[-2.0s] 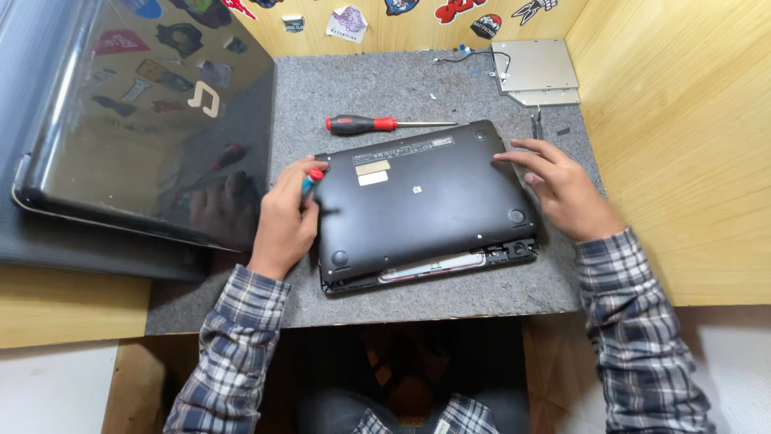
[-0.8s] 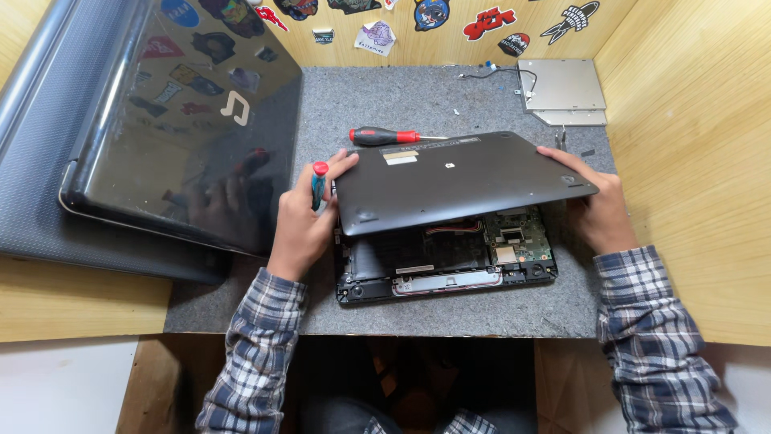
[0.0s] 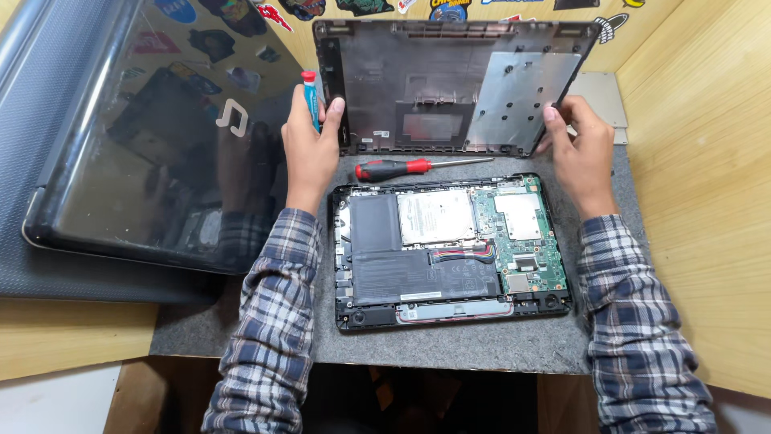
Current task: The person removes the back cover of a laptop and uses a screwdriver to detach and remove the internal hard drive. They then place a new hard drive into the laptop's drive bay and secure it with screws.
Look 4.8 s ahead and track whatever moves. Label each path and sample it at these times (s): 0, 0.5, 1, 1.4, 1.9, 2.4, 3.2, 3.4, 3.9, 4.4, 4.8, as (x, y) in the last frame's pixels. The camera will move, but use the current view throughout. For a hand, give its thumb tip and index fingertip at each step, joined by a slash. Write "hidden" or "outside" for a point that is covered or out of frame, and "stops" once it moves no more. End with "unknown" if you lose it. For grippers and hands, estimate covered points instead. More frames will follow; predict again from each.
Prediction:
black laptop back cover: (448, 88) (437, 101) (445, 95) (449, 85) (454, 89) (451, 87) (439, 97) (437, 92) (444, 82) (449, 97) (457, 97)
small teal screwdriver with red cap: (311, 99) (325, 103) (321, 104) (318, 105) (288, 108) (324, 108) (336, 115) (328, 111) (327, 108) (333, 109) (334, 109)
left hand: (335, 99)/(321, 117) (340, 112)/(332, 121) (342, 109)/(328, 126) (336, 98)/(320, 127) (309, 85)/(304, 124) (337, 105)/(322, 135) (341, 120)/(334, 139) (336, 115)/(332, 137) (333, 101)/(329, 123) (328, 120)/(333, 126) (330, 115)/(339, 101)
right hand: (554, 109)/(548, 108) (535, 130)/(542, 109) (537, 123)/(546, 105) (548, 113)/(558, 103) (578, 107)/(586, 110) (549, 111)/(543, 125) (532, 137)/(539, 120) (534, 134)/(539, 117) (538, 124)/(546, 109) (546, 125)/(546, 114) (549, 119)/(559, 113)

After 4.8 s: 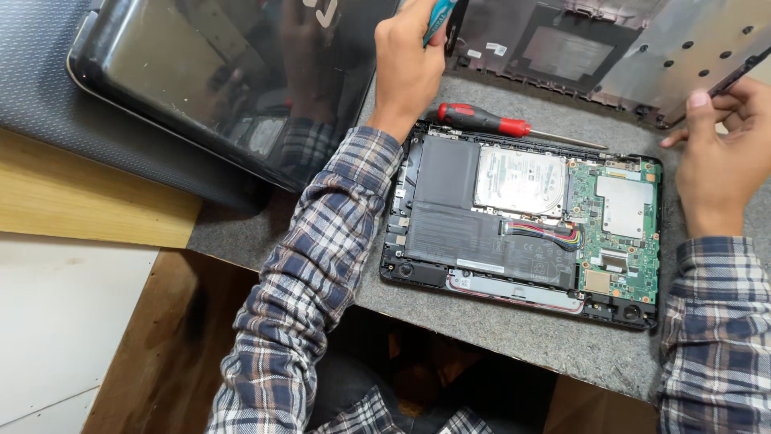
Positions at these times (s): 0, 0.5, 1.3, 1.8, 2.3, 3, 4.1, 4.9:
black laptop back cover: (596, 34) (600, 34) (615, 15) outside outside outside outside outside
small teal screwdriver with red cap: (438, 17) (448, 21) (442, 26) (422, 5) (435, 17) (438, 25) (439, 41) (442, 50)
left hand: (430, 26)/(449, 7) (450, 22)/(456, 23) (446, 36)/(431, 54) (457, 2)/(431, 37) (463, 23)/(437, 52) (461, 40)/(437, 60) (438, 56)/(427, 66) (428, 67)/(425, 73)
right hand: (701, 92)/(720, 86) (694, 96)/(702, 71) (682, 111)/(696, 86) (718, 88)/(746, 54) (692, 105)/(744, 47) (673, 109)/(720, 54) (655, 120)/(653, 105) (659, 118)/(657, 101)

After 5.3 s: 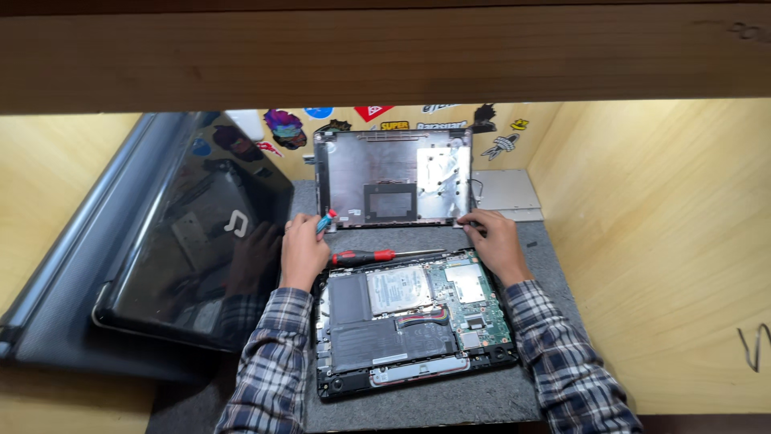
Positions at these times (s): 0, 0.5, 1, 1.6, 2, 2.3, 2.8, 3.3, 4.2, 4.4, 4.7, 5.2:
small teal screwdriver with red cap: (324, 223) (324, 226) (322, 226) (316, 226) (341, 241) (351, 248) (350, 248) (394, 284) (399, 286) (393, 281) (381, 279) (385, 282)
left hand: (318, 236)/(320, 237) (319, 236)/(318, 241) (316, 236)/(316, 242) (321, 232)/(309, 243) (365, 269)/(347, 248) (358, 270)/(345, 260) (355, 264)/(342, 257) (401, 319)/(381, 288) (394, 315)/(394, 283) (393, 314)/(382, 288) (380, 320)/(374, 285) (380, 318)/(377, 284)
right hand: (468, 229)/(462, 220) (467, 229)/(461, 219) (470, 228)/(481, 191) (467, 227)/(475, 195) (450, 250)/(445, 239) (448, 253)/(442, 239) (432, 266)/(429, 259) (432, 271)/(428, 269) (431, 274)/(429, 268) (431, 272)/(426, 267) stops

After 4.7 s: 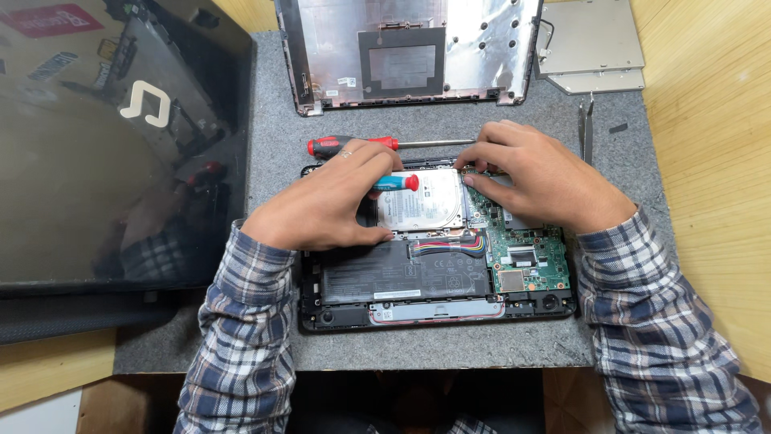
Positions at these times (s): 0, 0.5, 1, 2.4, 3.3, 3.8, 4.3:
small teal screwdriver with red cap: (392, 183) (397, 187) (399, 188) (399, 189) (399, 199) (398, 201) (402, 196)
right hand: (467, 177)/(462, 168) (465, 179)/(457, 165) (464, 176)/(456, 166) (444, 216)/(423, 172) (454, 232)/(428, 186) (457, 229)/(427, 183) (455, 237)/(420, 169)

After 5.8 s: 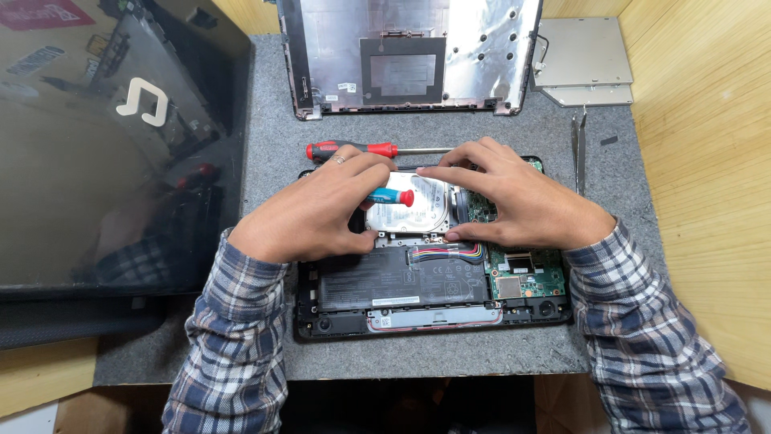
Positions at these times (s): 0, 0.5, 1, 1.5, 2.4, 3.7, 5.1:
small teal screwdriver with red cap: (385, 197) (373, 174) (342, 121) (327, 113) (328, 111) (394, 164) (346, 131)
silver and blue hard drive: (408, 204) (411, 202) (415, 179) (408, 172) (410, 170) (459, 159) (499, 159)
left hand: (371, 235)/(376, 203) (383, 229)/(395, 181) (378, 148)/(354, 139) (365, 132)/(343, 134) (366, 126)/(344, 134) (411, 189)/(398, 180) (353, 165)/(337, 149)
right hand: (446, 239)/(416, 174) (451, 239)/(423, 185) (457, 190)/(440, 149) (447, 217)/(428, 126) (462, 181)/(429, 125) (491, 124)/(491, 109) (499, 117)/(507, 114)

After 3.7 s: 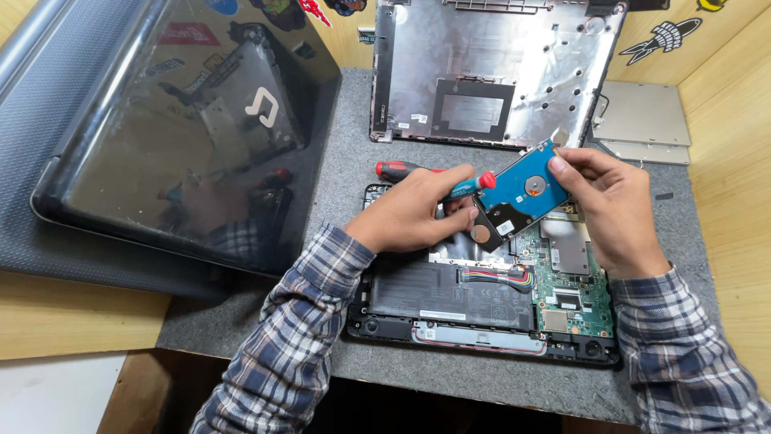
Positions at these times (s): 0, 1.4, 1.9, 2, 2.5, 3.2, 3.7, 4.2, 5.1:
small teal screwdriver with red cap: (464, 188) (417, 157) (448, 168) (467, 194) (476, 205) (464, 194) (456, 192) (448, 176) (461, 188)
silver and blue hard drive: (522, 193) (557, 199) (557, 194) (542, 206) (511, 214) (490, 228) (492, 226) (487, 217) (478, 227)
left hand: (477, 212)/(465, 203) (417, 188)/(406, 171) (461, 178)/(446, 170) (484, 210)/(466, 191) (478, 221)/(469, 211) (472, 209)/(466, 202) (473, 201)/(465, 203) (473, 185)/(454, 192) (453, 201)/(436, 201)
right hand: (554, 166)/(555, 153) (562, 161)/(569, 160) (570, 155)/(580, 157) (552, 167)/(560, 167) (519, 187)/(521, 178) (490, 231)/(487, 170) (488, 231)/(487, 203) (495, 219)/(491, 205) (619, 172)/(634, 174)

